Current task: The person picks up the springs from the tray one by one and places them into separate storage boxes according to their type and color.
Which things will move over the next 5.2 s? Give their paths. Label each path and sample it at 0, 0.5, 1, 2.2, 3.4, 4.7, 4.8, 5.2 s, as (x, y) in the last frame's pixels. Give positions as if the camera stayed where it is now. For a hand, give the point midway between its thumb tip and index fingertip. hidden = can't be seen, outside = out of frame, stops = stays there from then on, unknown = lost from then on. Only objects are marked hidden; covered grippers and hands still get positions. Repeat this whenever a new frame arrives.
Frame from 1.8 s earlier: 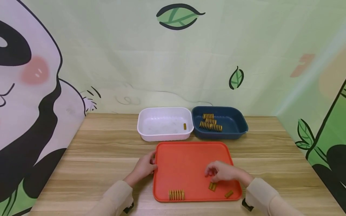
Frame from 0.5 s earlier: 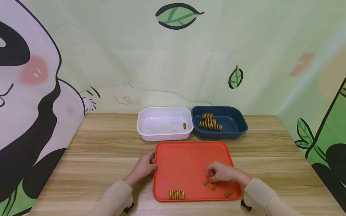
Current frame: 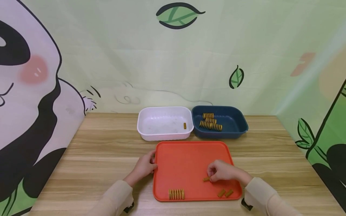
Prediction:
small yellow spring: (207, 179) (206, 175) (205, 170) (199, 154) (192, 138) (182, 128) stops
right hand: (205, 174) (205, 169) (203, 164) (199, 150) (192, 135) (182, 127) stops

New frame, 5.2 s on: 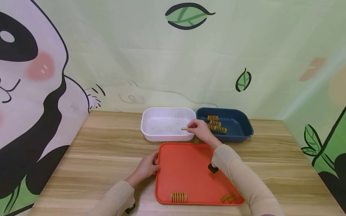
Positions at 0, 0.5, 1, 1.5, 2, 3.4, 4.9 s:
small yellow spring: (184, 128) (179, 127) (178, 127) (176, 126) (175, 128) (174, 130) hidden
right hand: (184, 127) (180, 126) (178, 126) (176, 125) (175, 126) (173, 127) (173, 124)

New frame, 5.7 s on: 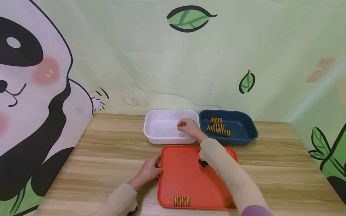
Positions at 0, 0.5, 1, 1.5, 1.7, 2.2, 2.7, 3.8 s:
right hand: (175, 126) (178, 128) (179, 131) (180, 135) (180, 137) (179, 145) (180, 152) (181, 170)

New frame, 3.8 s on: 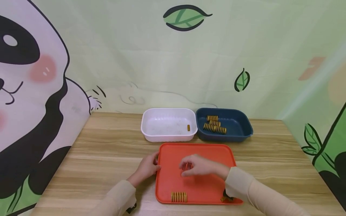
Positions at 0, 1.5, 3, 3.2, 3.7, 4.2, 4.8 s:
large yellow spring: (179, 197) (179, 197) (179, 194) (179, 193) (179, 184) (180, 177) (181, 169)
right hand: (178, 167) (178, 186) (178, 187) (178, 186) (178, 179) (178, 173) (180, 164)

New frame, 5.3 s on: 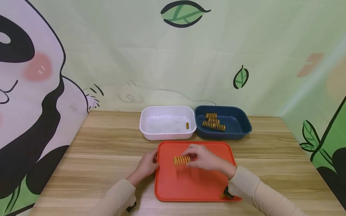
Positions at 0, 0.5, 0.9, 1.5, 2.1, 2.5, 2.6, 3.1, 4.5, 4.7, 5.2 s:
large yellow spring: (182, 160) (183, 155) (186, 150) (192, 141) (199, 135) (202, 132) (203, 132) (206, 130) (211, 124) stops
right hand: (181, 156) (182, 151) (185, 147) (190, 140) (197, 134) (200, 131) (201, 130) (204, 128) (208, 123) stops

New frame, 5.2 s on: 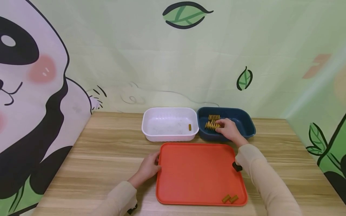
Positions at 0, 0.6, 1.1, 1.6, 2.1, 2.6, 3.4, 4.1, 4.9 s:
large yellow spring: (214, 125) (212, 126) (211, 127) (211, 128) (210, 129) stops

